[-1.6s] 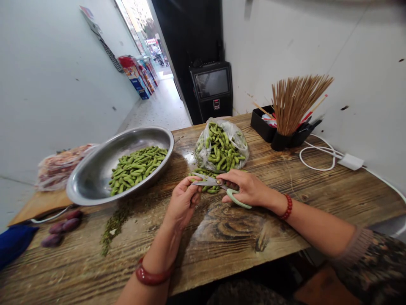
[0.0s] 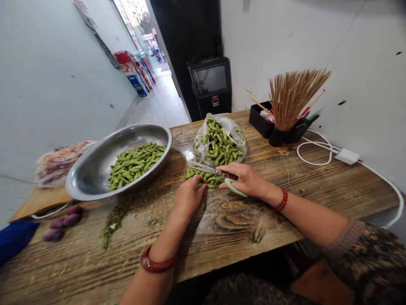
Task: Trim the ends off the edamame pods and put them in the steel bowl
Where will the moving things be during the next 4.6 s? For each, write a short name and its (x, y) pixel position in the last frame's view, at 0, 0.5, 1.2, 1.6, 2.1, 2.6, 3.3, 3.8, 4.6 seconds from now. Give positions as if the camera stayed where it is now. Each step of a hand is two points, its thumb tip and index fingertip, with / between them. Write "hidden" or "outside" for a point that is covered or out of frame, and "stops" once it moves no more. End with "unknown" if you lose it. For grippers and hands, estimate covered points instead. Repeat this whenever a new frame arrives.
green edamame pod: (200, 180) (192, 179) (193, 182) (192, 182) (194, 182) (194, 181) (194, 178) (192, 177) hidden
left hand: (204, 185)/(204, 182) (203, 178)/(201, 178) (205, 179)/(205, 179) (204, 179)/(204, 178) (207, 182)/(206, 179) (205, 180)/(203, 180) (201, 181)/(197, 179) (200, 180)/(197, 182) (210, 186)/(214, 182)
right hand: (221, 188)/(217, 170) (222, 191)/(217, 170) (222, 194)/(217, 177) (222, 195)/(217, 176) (221, 197)/(217, 178) (221, 194)/(217, 178) (221, 196)/(215, 174) (220, 196)/(215, 178) (221, 187)/(218, 170)

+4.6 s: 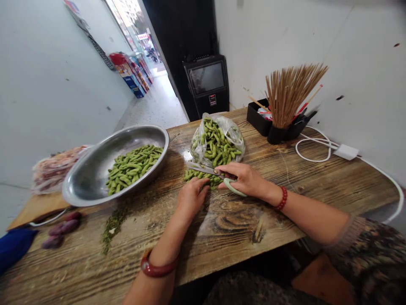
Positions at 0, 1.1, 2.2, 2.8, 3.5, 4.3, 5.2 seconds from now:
green edamame pod: (206, 181) (188, 184) (194, 187) (193, 185) (190, 177) (194, 180) hidden
left hand: (209, 187)/(213, 183) (200, 180)/(198, 179) (207, 183)/(209, 185) (206, 183)/(207, 185) (195, 178)/(196, 178) (199, 180)/(198, 179) (212, 190)/(212, 188)
right hand: (220, 188)/(216, 171) (220, 190)/(215, 172) (220, 196)/(214, 177) (220, 198)/(214, 178) (219, 192)/(215, 173) (219, 196)/(214, 174) (222, 184)/(218, 167)

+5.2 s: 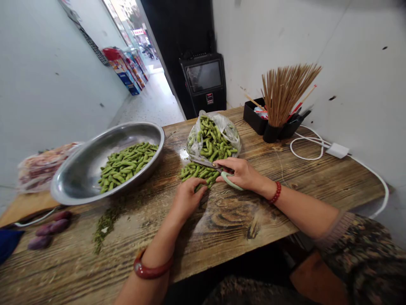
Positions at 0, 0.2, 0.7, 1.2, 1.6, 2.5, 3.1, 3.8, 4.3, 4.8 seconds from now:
scissors with pale green handles: (217, 169) (217, 168) (217, 169) (216, 179) (214, 180) (215, 179) (214, 181) (215, 178) (216, 175) (219, 170)
green edamame pod: (207, 184) (205, 188) (189, 180) (186, 181) (184, 182) (185, 178) (185, 182) (185, 183) (184, 184) (192, 179)
left hand: (208, 188)/(208, 186) (210, 191)/(212, 189) (199, 179)/(199, 181) (198, 180)/(196, 177) (200, 182)/(196, 179) (194, 177)/(191, 175) (198, 181)/(193, 179) (198, 182)/(195, 181) (198, 182)/(195, 179) (195, 180)/(198, 175)
right hand: (218, 182)/(214, 165) (218, 180)/(215, 164) (218, 182)/(214, 165) (217, 193)/(210, 171) (217, 197)/(210, 173) (217, 196)/(210, 171) (215, 198)/(208, 176) (216, 191)/(210, 173) (214, 188)/(211, 169) (216, 183)/(213, 164)

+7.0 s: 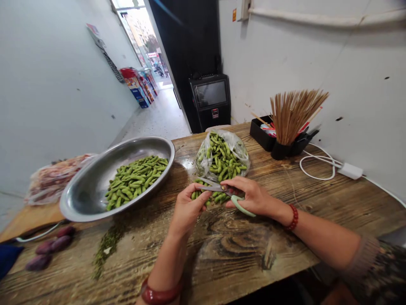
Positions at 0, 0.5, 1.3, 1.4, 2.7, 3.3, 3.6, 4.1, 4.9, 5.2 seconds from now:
scissors with pale green handles: (227, 192) (226, 194) (230, 184) (229, 185) (227, 190) (231, 179) (236, 172) (233, 174) (227, 193) (227, 194)
green edamame pod: (196, 195) (199, 197) (192, 192) (191, 193) (198, 186) hidden hidden hidden hidden hidden
green edamame pod: hidden hidden hidden hidden hidden hidden (225, 188) (223, 184) (205, 195) (200, 197)
left hand: (212, 192)/(208, 192) (217, 195)/(215, 195) (206, 186)/(203, 188) (203, 186)/(200, 186) (203, 186)/(200, 189) (155, 160)/(151, 152) (227, 191)/(227, 192) (226, 193)/(223, 192) (212, 194)/(213, 189) (212, 197)/(212, 193)
right hand: (228, 207)/(222, 185) (227, 210)/(220, 185) (227, 199)/(224, 179) (227, 202)/(223, 179) (227, 205)/(222, 184) (230, 191)/(228, 174) (232, 182)/(232, 165) (231, 186)/(229, 168) (228, 205)/(222, 185) (228, 209)/(220, 187)

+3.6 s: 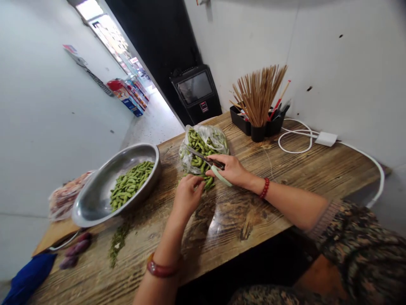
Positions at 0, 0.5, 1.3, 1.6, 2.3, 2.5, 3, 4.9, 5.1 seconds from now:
scissors with pale green handles: (210, 164) (206, 166) (206, 184) (204, 185) (204, 187) (205, 187) (205, 184) (208, 175) (208, 175)
green edamame pod: (204, 180) (201, 177) (182, 190) (179, 192) (180, 194) (181, 193) (174, 190) (175, 193) hidden
left hand: (205, 183)/(207, 183) (205, 184)/(203, 184) (187, 188)/(190, 183) (189, 190)/(189, 187) (191, 191)/(194, 188) (191, 191)/(194, 188) (173, 190)/(176, 186) (174, 188)/(175, 188) (195, 190)/(196, 189)
right hand: (206, 174)/(206, 159) (205, 177)/(203, 162) (208, 194)/(200, 178) (207, 198)/(198, 180) (206, 201)/(198, 182) (207, 200)/(198, 183) (207, 197)/(198, 177) (207, 186)/(203, 171) (207, 186)/(203, 171)

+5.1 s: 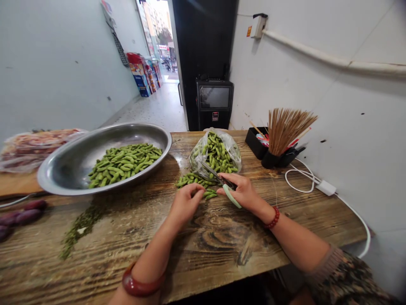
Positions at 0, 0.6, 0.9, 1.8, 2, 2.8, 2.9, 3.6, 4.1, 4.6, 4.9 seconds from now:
scissors with pale green handles: (221, 181) (220, 182) (218, 186) (215, 192) (216, 188) (216, 190) (216, 190) (216, 190) (216, 191) (217, 185) (219, 183)
green edamame pod: (202, 189) (192, 188) (193, 185) (192, 189) (189, 187) (191, 187) (191, 187) (191, 186) (190, 186) (187, 182) (182, 191)
left hand: (204, 192)/(205, 191) (203, 190)/(200, 186) (201, 185)/(199, 182) (204, 188)/(204, 187) (200, 186)/(197, 185) (200, 187)/(199, 184) (200, 188)/(199, 185) (201, 189)/(199, 186) (200, 189)/(199, 186) (193, 184)/(190, 182) (186, 182)/(185, 184)
right hand: (218, 192)/(217, 176) (217, 193)/(216, 177) (215, 201)/(213, 179) (213, 208)/(210, 185) (214, 203)/(211, 183) (213, 208)/(211, 182) (213, 208)/(211, 182) (213, 209)/(210, 183) (214, 208)/(210, 185) (215, 199)/(213, 180) (216, 195)/(215, 178)

